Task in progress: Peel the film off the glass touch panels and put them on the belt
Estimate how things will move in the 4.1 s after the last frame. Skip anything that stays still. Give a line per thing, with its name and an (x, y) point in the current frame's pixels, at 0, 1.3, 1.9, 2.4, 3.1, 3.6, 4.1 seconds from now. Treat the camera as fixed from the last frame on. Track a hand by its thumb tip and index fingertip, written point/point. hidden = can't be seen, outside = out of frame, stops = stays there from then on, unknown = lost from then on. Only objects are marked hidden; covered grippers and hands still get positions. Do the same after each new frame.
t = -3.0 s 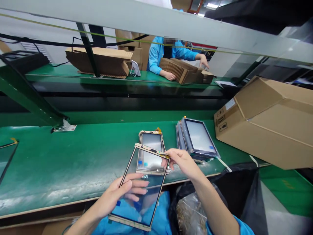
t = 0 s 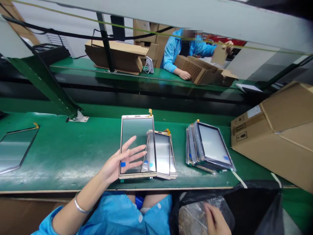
black-framed glass touch panel: (138, 146) (137, 162) (131, 154) (128, 159) (118, 149) (52, 148) (11, 155)
thin beige backing strip: hidden hidden (163, 183) (169, 186) (155, 193) hidden hidden
left hand: (130, 149)/(133, 138) (131, 164)/(136, 150) (130, 163)/(127, 144) (128, 175)/(126, 156) (125, 168)/(118, 152) (55, 147)/(49, 142) (72, 141)/(73, 136)
right hand: (203, 208)/(200, 209) (191, 179)/(190, 178) (164, 203)/(161, 212) (166, 184)/(165, 185) (165, 202)/(163, 207) unknown

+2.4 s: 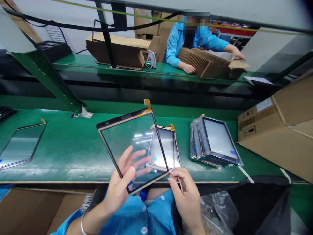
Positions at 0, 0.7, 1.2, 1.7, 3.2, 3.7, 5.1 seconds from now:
black-framed glass touch panel: (134, 150) (124, 140) (64, 140) (27, 145) stops
black-framed glass touch panel: (163, 148) (163, 148) (163, 148) (163, 148) (134, 186) (132, 193) (135, 191)
thin beige backing strip: (174, 178) (161, 183) hidden hidden hidden hidden hidden
left hand: (134, 166)/(132, 148) (131, 159)/(124, 144) (64, 139)/(59, 135) (79, 133)/(80, 129) (140, 182)/(146, 169) (133, 189)/(144, 178) (137, 187)/(149, 184)
right hand: (172, 176)/(170, 176) (170, 192)/(169, 197) unknown

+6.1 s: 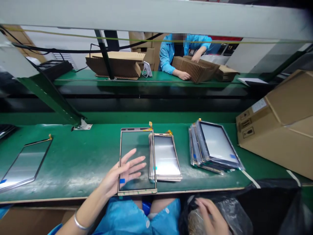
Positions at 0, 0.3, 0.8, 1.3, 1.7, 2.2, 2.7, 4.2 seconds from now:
black-framed glass touch panel: (137, 161) (138, 164) (136, 161) (140, 168) (136, 164) (128, 156) (141, 169) (147, 190)
thin beige backing strip: hidden hidden hidden hidden (147, 199) (166, 200) hidden hidden
left hand: (131, 162)/(136, 150) (132, 166)/(136, 154) (134, 169)/(137, 156) (134, 170)/(137, 155) (131, 169)/(132, 154) (131, 168)/(127, 153) (134, 171)/(137, 159) (138, 200)/(143, 187)
right hand: (200, 202)/(197, 204) (165, 186)/(163, 187) (156, 188)/(153, 194) (212, 180)/(211, 183) (170, 195)/(167, 197) (172, 215)/(171, 222) (217, 215)/(215, 215) (180, 170)/(179, 173)

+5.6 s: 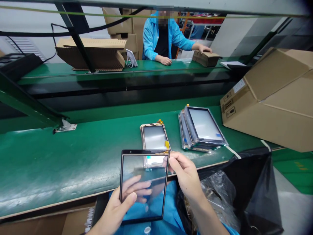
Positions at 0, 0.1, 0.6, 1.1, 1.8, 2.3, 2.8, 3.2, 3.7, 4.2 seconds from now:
black-framed glass touch panel: (144, 185) (144, 185) (144, 188) (142, 186) (141, 182) (141, 182) (138, 182) (132, 180) (0, 176) outside
left hand: (135, 192)/(139, 178) (135, 191)/(139, 178) (133, 196)/(140, 182) (131, 193)/(137, 180) (134, 194)/(137, 180) (135, 198)/(139, 183) (134, 195)/(137, 182) (125, 181)/(128, 170) (24, 172)/(16, 168) (44, 157)/(45, 151)
right hand: (170, 155)/(167, 167) (169, 157)/(167, 167) (169, 158)/(172, 172) (169, 158)/(171, 172) (169, 155)/(170, 170) (170, 155)/(168, 169) (169, 156)/(164, 152) (174, 171)/(172, 175) unknown

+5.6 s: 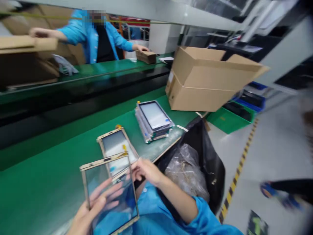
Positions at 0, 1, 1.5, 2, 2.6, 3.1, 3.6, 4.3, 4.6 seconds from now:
black-framed glass touch panel: (111, 196) outside outside outside outside outside (86, 181) (74, 191) (92, 188)
left hand: (102, 193)/(108, 178) (87, 223)/(97, 202) outside/(106, 218) (84, 231)/(98, 211) outside/(103, 216) (96, 216)/(104, 203) (74, 185)/(77, 168) (59, 204)/(63, 178) (81, 194)/(87, 173)
right hand: (137, 160)/(130, 176) (123, 176)/(126, 185) (110, 188)/(111, 194) (122, 195)/(123, 201) (110, 186)/(107, 190) (124, 200)/(127, 204) (174, 170)/(176, 174) (123, 185)/(122, 192) (91, 191)/(89, 199)

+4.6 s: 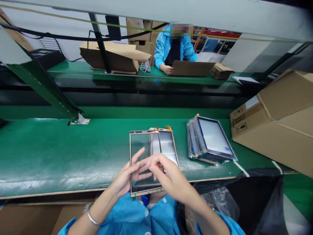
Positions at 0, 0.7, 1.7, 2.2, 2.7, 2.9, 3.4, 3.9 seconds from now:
black-framed glass touch panel: (146, 163) (132, 155) (137, 155) (131, 150) (147, 144) (151, 152) (143, 153) (138, 154)
thin beige backing strip: hidden hidden (169, 175) (172, 180) (221, 204) hidden hidden hidden
left hand: (139, 162)/(142, 149) (124, 159)/(128, 143) (133, 161)/(134, 144) (134, 170)/(130, 150) (147, 155)/(141, 139) (158, 168)/(154, 151) (150, 174)/(149, 157) (147, 178)/(144, 161)
right hand: (155, 166)/(153, 171) (165, 174)/(162, 176) (171, 182)/(169, 180) (175, 181)/(172, 184) (209, 201)/(208, 203) (192, 188)/(191, 184) (184, 181)/(179, 185) (186, 183)/(185, 185)

